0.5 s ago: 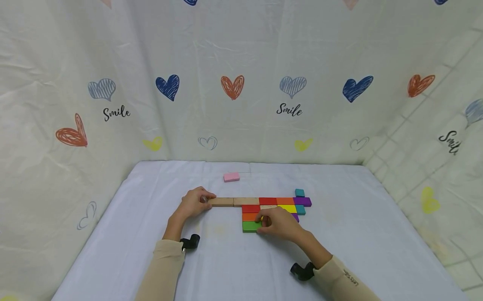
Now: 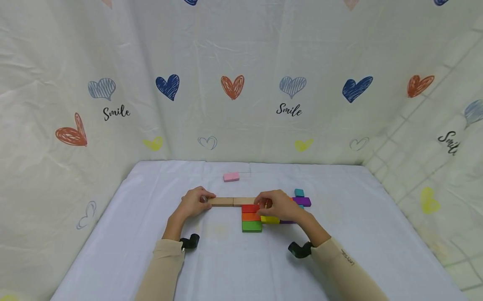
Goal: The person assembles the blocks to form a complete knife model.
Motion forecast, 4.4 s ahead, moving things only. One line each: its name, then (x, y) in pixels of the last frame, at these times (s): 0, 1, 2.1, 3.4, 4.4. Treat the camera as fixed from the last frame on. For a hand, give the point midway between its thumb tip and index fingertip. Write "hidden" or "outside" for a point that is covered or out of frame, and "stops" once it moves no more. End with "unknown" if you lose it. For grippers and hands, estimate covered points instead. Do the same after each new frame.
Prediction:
pink rectangular block: (231, 177) (231, 177) (233, 181) (268, 206) (273, 226)
right hand: (262, 210) (242, 178) (241, 182) (277, 207) (283, 228)

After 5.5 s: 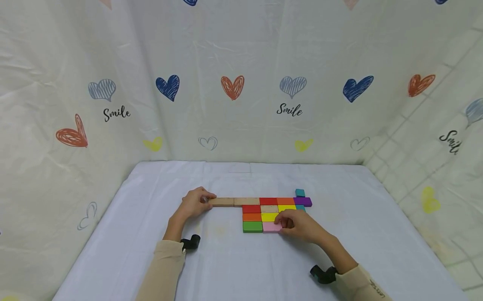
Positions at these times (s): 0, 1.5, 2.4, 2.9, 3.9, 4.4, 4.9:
small teal square block: (300, 192) (300, 192) (301, 189) (304, 189) (292, 221) (289, 227) (288, 228)
right hand: (283, 229) (310, 190) (307, 189) (310, 190) (298, 224) (295, 229) (295, 230)

